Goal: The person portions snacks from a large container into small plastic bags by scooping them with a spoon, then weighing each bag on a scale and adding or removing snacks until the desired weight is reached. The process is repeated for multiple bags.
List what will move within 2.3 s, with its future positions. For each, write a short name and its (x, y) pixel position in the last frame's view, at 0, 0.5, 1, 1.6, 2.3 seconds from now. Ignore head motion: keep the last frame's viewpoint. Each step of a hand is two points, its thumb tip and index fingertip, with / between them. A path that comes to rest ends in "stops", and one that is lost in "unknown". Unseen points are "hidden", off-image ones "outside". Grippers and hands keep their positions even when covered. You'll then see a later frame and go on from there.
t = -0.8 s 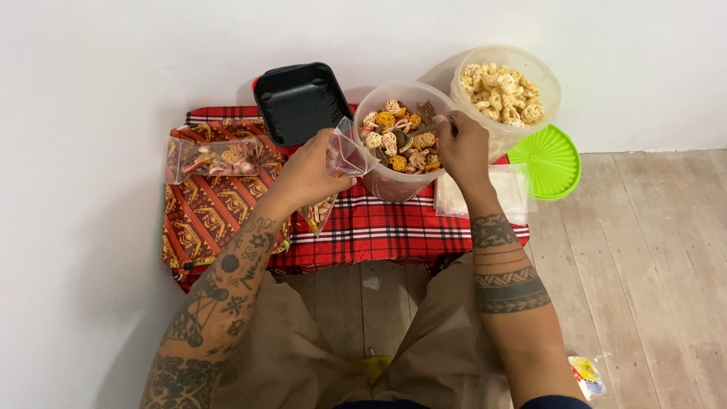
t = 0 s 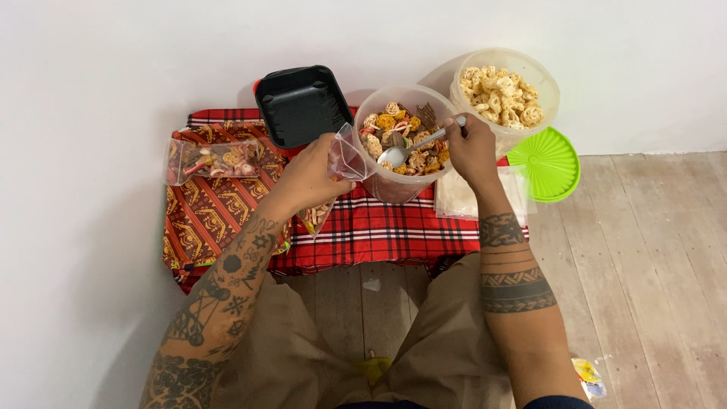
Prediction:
metal spoon: (421, 142) (426, 140) (378, 161) (388, 152) (430, 143)
clear plastic snack bag: (340, 174) (340, 175) (350, 186) (352, 182) (349, 179)
left hand: (351, 184)/(339, 143) (354, 188)/(341, 145) (367, 200)/(354, 159) (367, 197)/(358, 152) (359, 197)/(348, 154)
right hand: (452, 124)/(445, 128) (458, 119)/(449, 126) (379, 161)/(380, 154) (414, 142)/(402, 146) (471, 126)/(461, 127)

